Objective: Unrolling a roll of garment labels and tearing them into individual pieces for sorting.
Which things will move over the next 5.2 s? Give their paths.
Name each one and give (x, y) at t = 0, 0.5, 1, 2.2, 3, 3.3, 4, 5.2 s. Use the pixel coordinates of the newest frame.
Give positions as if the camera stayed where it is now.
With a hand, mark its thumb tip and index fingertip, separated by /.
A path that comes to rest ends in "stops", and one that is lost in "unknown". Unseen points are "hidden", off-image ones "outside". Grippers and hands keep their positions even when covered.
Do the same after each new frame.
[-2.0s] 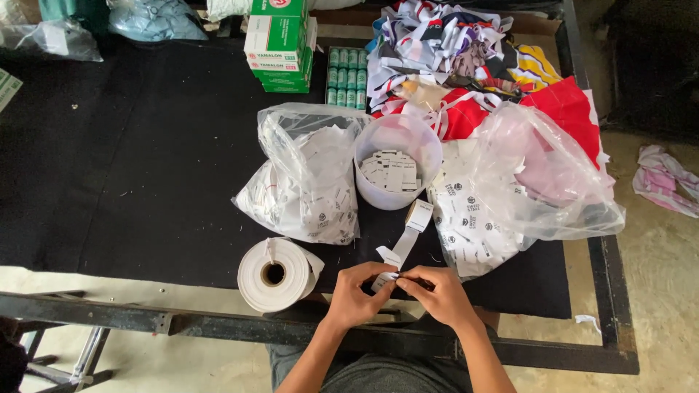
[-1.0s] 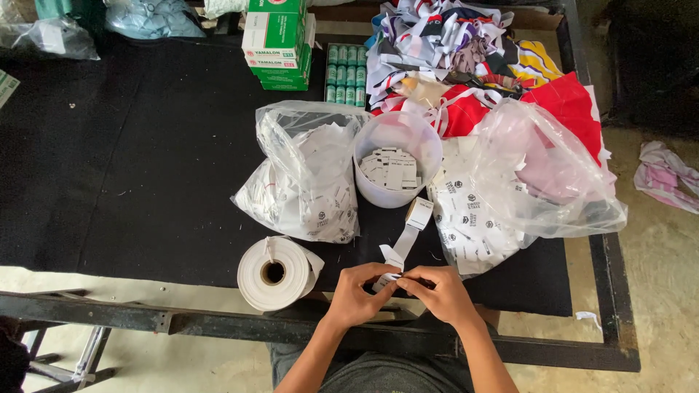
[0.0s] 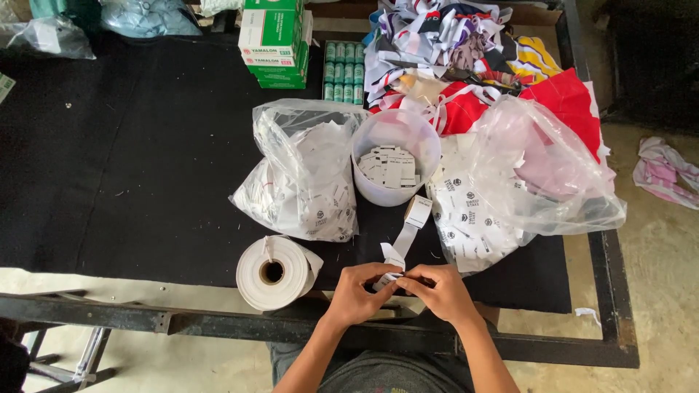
left hand: (399, 283)/(402, 271) (398, 284)/(403, 272) (398, 284)/(404, 272) (400, 286)/(404, 273) (400, 286)/(405, 273) (399, 286)/(405, 272) (400, 286)/(404, 273) (383, 265)/(387, 258)

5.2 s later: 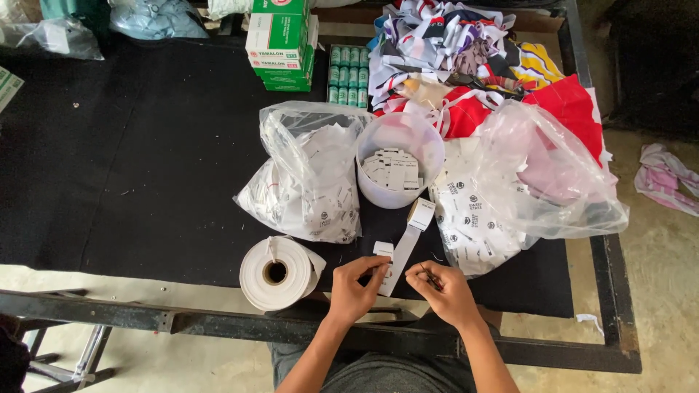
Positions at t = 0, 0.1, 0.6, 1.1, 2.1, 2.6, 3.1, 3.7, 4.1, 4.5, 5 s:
cut white label pieces: (382, 252) (381, 252) (379, 252) (385, 261) (383, 268) (397, 255) (397, 278) (432, 187) hidden hidden hidden
red and green thread snips: (430, 279) (432, 275) (436, 261) (443, 275) stops
left hand: (386, 267)/(390, 260) (383, 266)/(390, 256) (383, 264)/(386, 257) (389, 274)/(392, 265) (383, 267)/(386, 267) (368, 260)/(374, 263) (401, 285)/(399, 276) (365, 284)/(381, 275) (369, 286)/(381, 284) (369, 285)/(382, 283) (372, 289)/(362, 301)
right hand: (409, 278)/(407, 284) (414, 275)/(409, 270) (427, 268)/(440, 245) (395, 271)/(396, 293) (391, 283)/(386, 285) (420, 262)/(414, 255) (410, 282)/(402, 272) (454, 190)/(447, 180) (390, 163)/(381, 169) (386, 154)/(371, 156) (396, 209)/(386, 198)

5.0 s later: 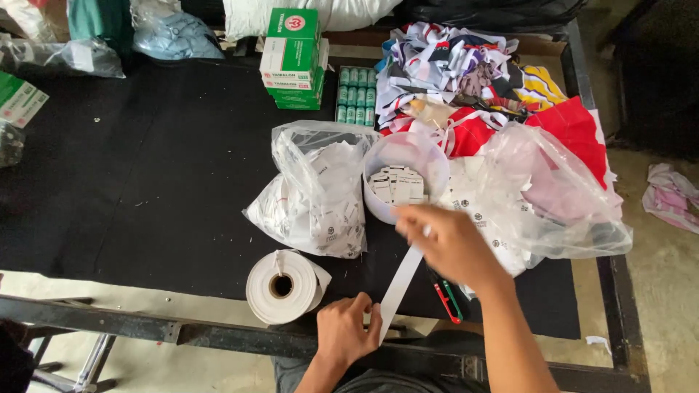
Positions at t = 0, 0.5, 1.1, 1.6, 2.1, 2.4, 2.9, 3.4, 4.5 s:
small roll of printed white labels with trailing strip: (415, 253) (420, 243) stops
left hand: (376, 305)/(365, 318) (389, 319)/(389, 320) (395, 304)/(401, 300) (402, 303)/(400, 299) (399, 282)/(398, 283) (403, 288)/(406, 273) (404, 289)/(407, 283) stops
right hand: (400, 227)/(390, 216) (409, 315)/(389, 301) (407, 319)/(401, 323) (413, 298)/(420, 327) (408, 297)/(406, 290) (414, 294)/(411, 277) (412, 294)/(412, 276) (414, 294)/(408, 281) (412, 296)/(409, 285)

